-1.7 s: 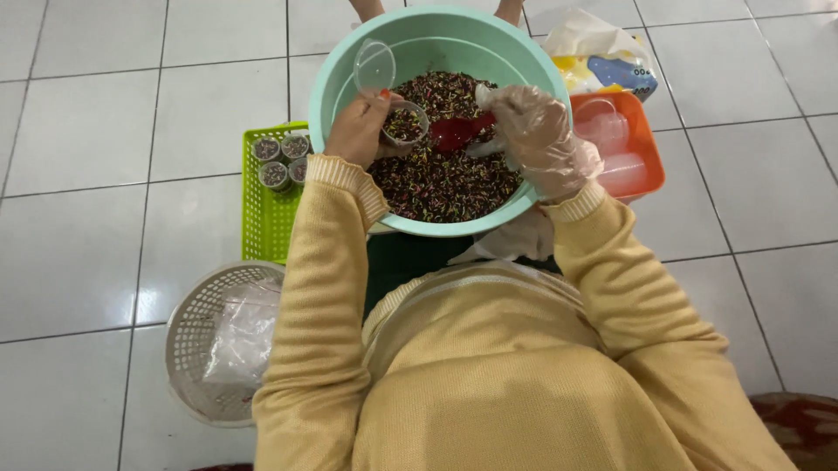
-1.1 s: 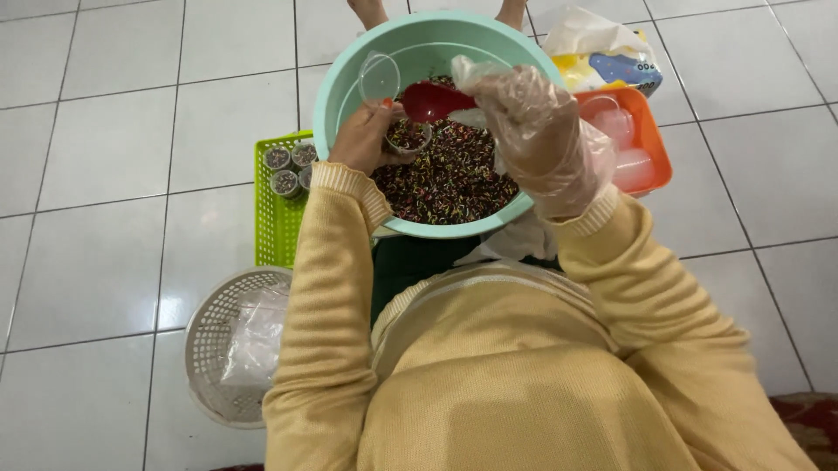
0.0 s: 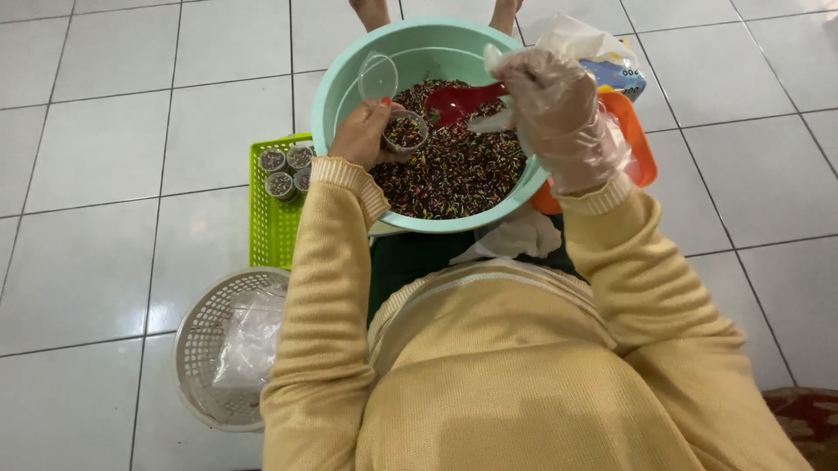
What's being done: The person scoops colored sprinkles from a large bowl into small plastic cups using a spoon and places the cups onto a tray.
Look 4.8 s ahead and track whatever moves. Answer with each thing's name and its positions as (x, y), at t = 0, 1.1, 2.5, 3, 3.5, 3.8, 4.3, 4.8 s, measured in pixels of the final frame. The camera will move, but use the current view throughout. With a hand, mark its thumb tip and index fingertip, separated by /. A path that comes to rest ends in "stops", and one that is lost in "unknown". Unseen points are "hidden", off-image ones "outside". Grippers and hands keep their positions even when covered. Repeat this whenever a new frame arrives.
dark red plastic spoon: (466, 101) (460, 133) (462, 125) (455, 85) (461, 139) (469, 106) (434, 101) (469, 140)
right hand: (502, 76)/(493, 79) (539, 129)/(492, 95) (550, 98)/(513, 89) (505, 61)/(491, 63) (497, 113)/(482, 111) (510, 77)/(508, 85) (471, 76)/(461, 80) (493, 106)/(482, 111)

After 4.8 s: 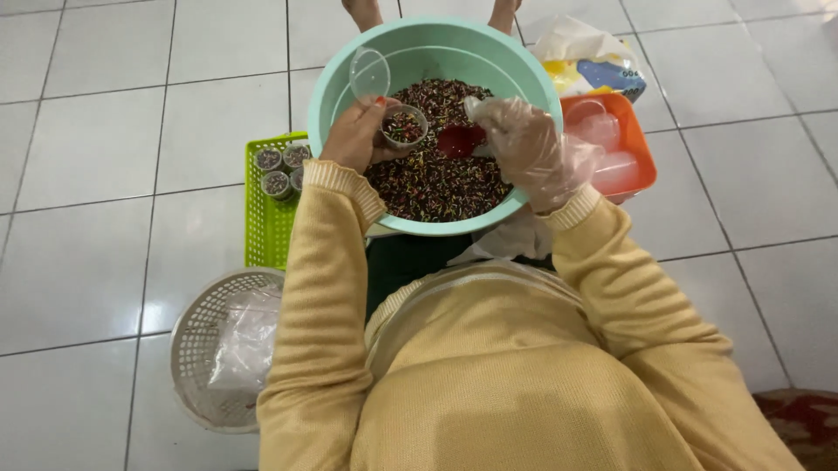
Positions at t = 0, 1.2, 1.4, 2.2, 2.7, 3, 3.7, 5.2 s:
dark red plastic spoon: (467, 139) (475, 141) (477, 128) (474, 130) (489, 94) (455, 89) (466, 125) (479, 75)
left hand: (377, 98)/(394, 103) (394, 128)/(385, 95) (394, 126)/(386, 95) (395, 132)/(387, 100) (398, 131)/(390, 100) (401, 130)/(391, 99) (397, 134)/(388, 101) (401, 128)/(398, 100)
right hand: (492, 105)/(481, 110) (488, 118)/(489, 119) (488, 116)/(485, 119) (491, 111)/(489, 113) (526, 76)/(522, 80) (501, 72)/(492, 73) (486, 94)/(485, 97) (575, 64)/(530, 54)

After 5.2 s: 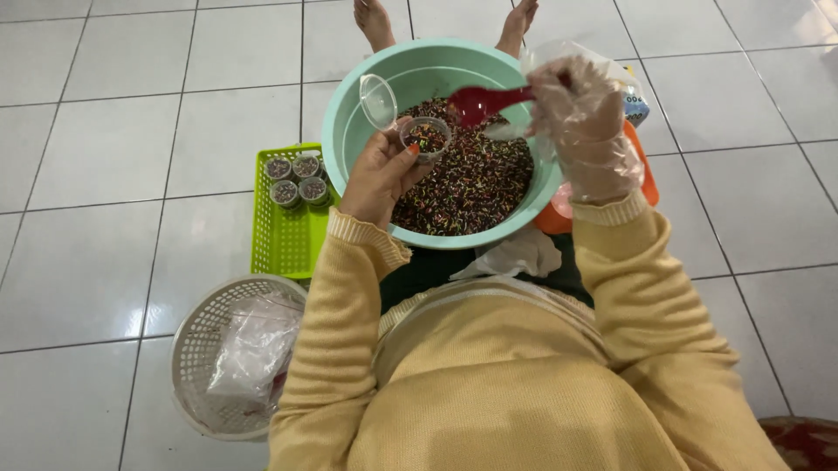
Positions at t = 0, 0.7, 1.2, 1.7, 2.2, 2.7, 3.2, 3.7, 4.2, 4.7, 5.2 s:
dark red plastic spoon: (491, 101) (459, 112) (473, 151) (488, 97) (486, 127) (485, 130) (465, 98) (482, 97) (472, 142) (456, 97) (469, 99)
right hand: (583, 94)/(540, 83) (516, 92)/(510, 95) (488, 124)/(486, 134) (537, 76)/(534, 83) (507, 105)/(506, 114) (584, 121)/(538, 106) (516, 84)/(507, 90) (529, 84)/(528, 88) (551, 140)/(514, 120) (507, 79)/(502, 89) (523, 88)/(516, 89)

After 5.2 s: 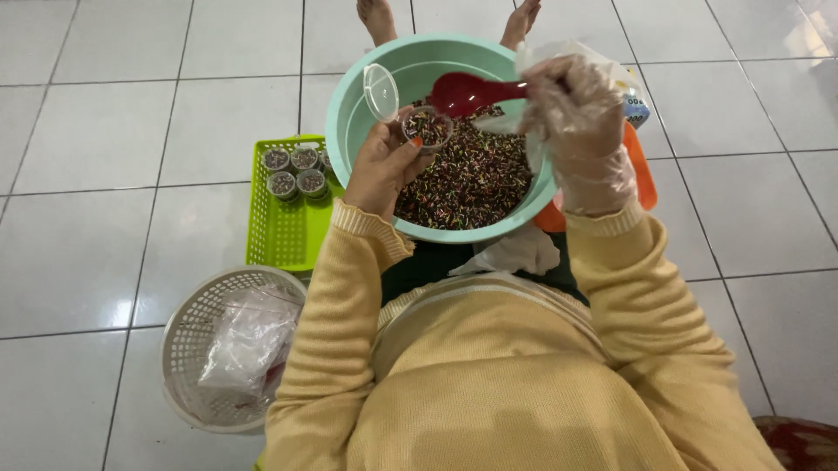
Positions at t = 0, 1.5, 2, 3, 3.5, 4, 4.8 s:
dark red plastic spoon: (479, 92) (479, 139) (492, 111) (475, 141) (474, 97) (476, 152) (466, 111)
right hand: (534, 82)/(527, 83) (497, 117)/(497, 127) (577, 124)/(559, 89) (509, 115)/(503, 114) (528, 79)/(519, 88) (479, 143)/(486, 119) (529, 98)/(522, 103)

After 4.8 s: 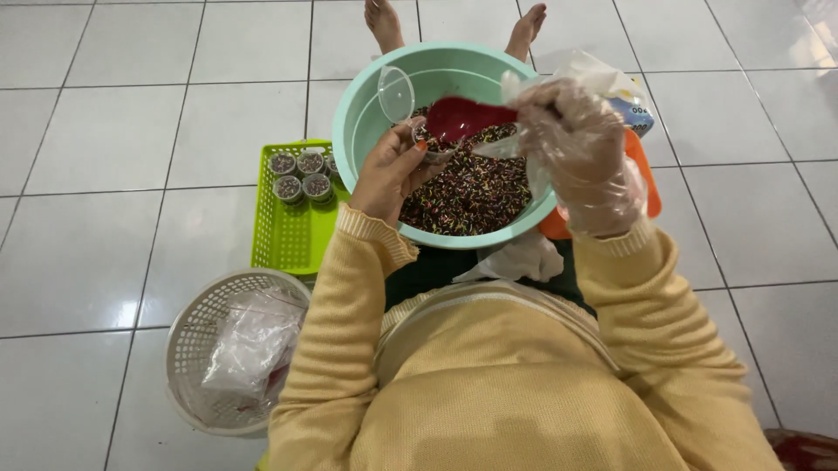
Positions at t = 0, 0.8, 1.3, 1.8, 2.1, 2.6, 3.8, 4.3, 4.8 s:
small clear plastic cup with hinged lid: (435, 143) (437, 146) (435, 139) (524, 250) (529, 258) (508, 245) (507, 272) (502, 267) (503, 288)
dark red plastic spoon: (473, 118) (475, 124) (484, 166) (495, 179) (501, 187) stops
left hand: (425, 143)/(426, 119) (428, 147)/(428, 120) (421, 144)/(419, 116) (500, 245)/(517, 200) (498, 255)/(517, 208) (493, 254)/(495, 212) (509, 263)/(510, 250) (500, 252)/(502, 243) (512, 286)/(502, 260)
right hand: (535, 105)/(529, 110) (529, 115)/(524, 115) (543, 137)/(534, 114) (557, 189)/(557, 146) (551, 237)/(553, 230) (597, 246)/(583, 242) (527, 264)/(515, 248) stops

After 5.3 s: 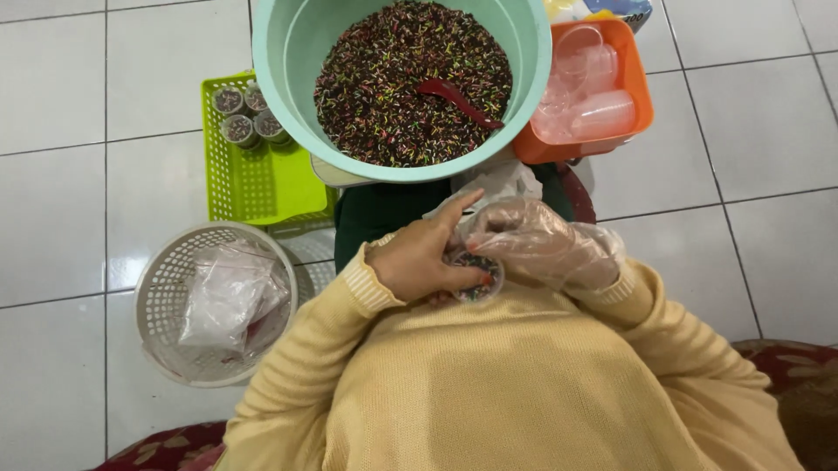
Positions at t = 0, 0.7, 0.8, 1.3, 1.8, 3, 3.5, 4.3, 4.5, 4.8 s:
small clear plastic cup with hinged lid: (474, 276) (476, 282) (472, 276) (429, 257) (469, 278) (441, 270) (189, 148) (322, 152) (322, 148) (320, 139)
left hand: (488, 282)/(486, 188) (487, 290)/(490, 197) (481, 285)/(483, 192) (438, 255)/(438, 229) (474, 279)/(460, 238) (446, 280)/(446, 227) (190, 143)/(169, 143) (326, 154)/(319, 157) (326, 152)/(316, 151) (325, 150)/(314, 148)
right hand: (470, 246)/(470, 247) (476, 245)/(468, 244) (478, 238)/(465, 234) (469, 241)/(462, 246) (476, 249)/(465, 239) (482, 239)/(461, 245) (474, 250)/(461, 254) (480, 231)/(472, 234) (484, 240)/(473, 242) (477, 230)/(468, 232)

